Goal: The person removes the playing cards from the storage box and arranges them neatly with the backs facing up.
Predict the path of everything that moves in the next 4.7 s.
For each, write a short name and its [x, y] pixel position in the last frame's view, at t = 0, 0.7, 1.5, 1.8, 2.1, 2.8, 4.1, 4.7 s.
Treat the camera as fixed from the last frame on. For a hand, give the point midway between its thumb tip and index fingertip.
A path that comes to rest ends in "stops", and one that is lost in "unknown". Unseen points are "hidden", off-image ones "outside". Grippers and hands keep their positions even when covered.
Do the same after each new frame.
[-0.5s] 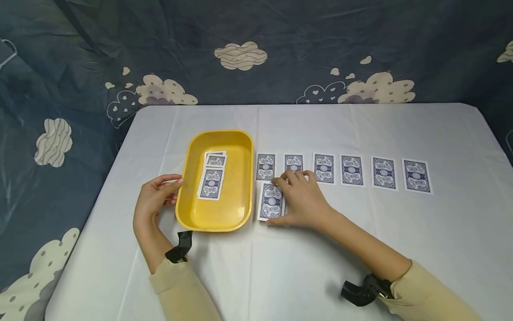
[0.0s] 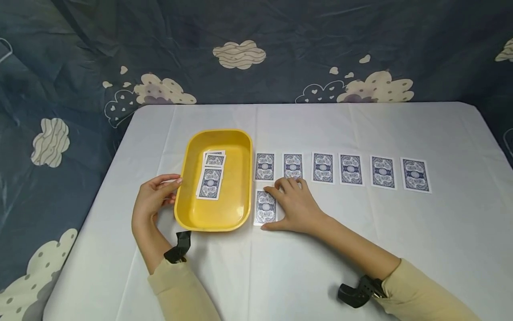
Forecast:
blue-backed playing card: [209, 183] [209, 183] [209, 183] [209, 183] [204, 182] [205, 182] [205, 183] [217, 162]
right hand: [271, 207] [263, 188] [243, 175] [219, 187] [214, 187] [215, 186] [213, 186] [227, 164]

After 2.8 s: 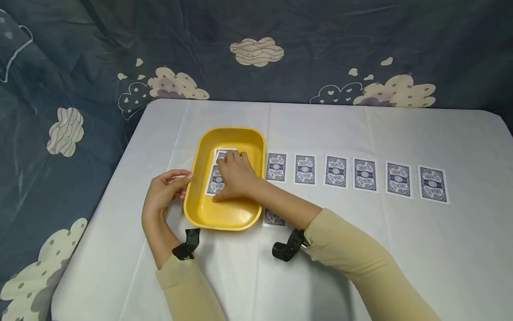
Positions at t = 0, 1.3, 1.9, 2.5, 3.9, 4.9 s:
blue-backed playing card: [217, 180] [216, 181] [231, 161] [307, 209] stops
right hand: [225, 184] [223, 184] [240, 163] [312, 207] [223, 180] [221, 194]

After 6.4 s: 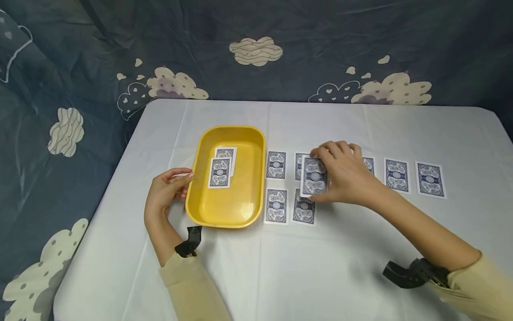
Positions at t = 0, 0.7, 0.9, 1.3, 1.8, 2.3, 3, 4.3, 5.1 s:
blue-backed playing card: [314, 177] [343, 208] [345, 209] [334, 203] stops
blue-backed playing card: [220, 172] [220, 172] [220, 172] [220, 172] [220, 172] [220, 172] [214, 172] [242, 159] [372, 205]
right hand: [316, 179] [341, 209] [339, 207] [326, 193] [264, 172] [215, 175] [223, 175] [250, 162] [373, 207]

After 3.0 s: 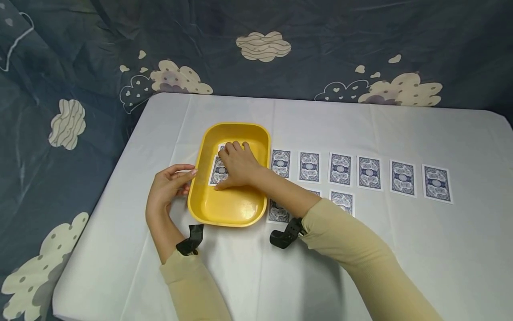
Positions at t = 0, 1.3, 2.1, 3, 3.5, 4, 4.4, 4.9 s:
blue-backed playing card: [220, 171] [249, 159] [379, 209] [373, 213] stops
right hand: [226, 172] [255, 160] [379, 210] [357, 196] [293, 174] [243, 170] [230, 163] [234, 165]

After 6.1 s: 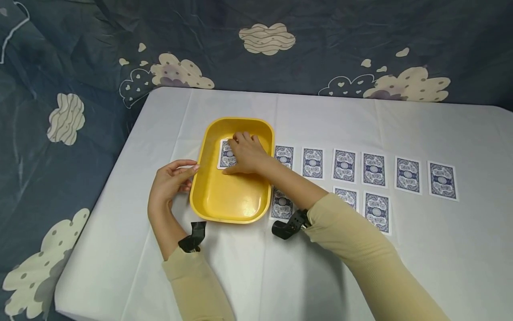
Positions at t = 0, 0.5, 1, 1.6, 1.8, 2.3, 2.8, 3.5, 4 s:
blue-backed playing card: [228, 154] [230, 160] [229, 162] [229, 162] [229, 163] [228, 164] [226, 153] [376, 179] [416, 219]
right hand: [234, 159] [235, 163] [235, 164] [236, 163] [236, 164] [233, 164] [231, 154] [374, 180] [415, 220]

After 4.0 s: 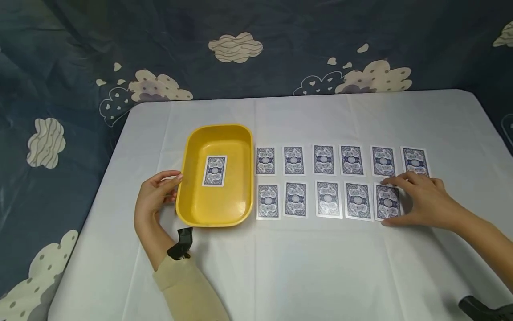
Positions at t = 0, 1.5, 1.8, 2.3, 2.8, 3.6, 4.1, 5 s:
blue-backed playing card: [214, 170] [214, 170] [214, 170] [209, 175] [207, 179] [209, 197] [211, 199] [338, 165]
right hand: [389, 204] [254, 154] [220, 166] [218, 174] [217, 178] [219, 197] [220, 198] [345, 167]

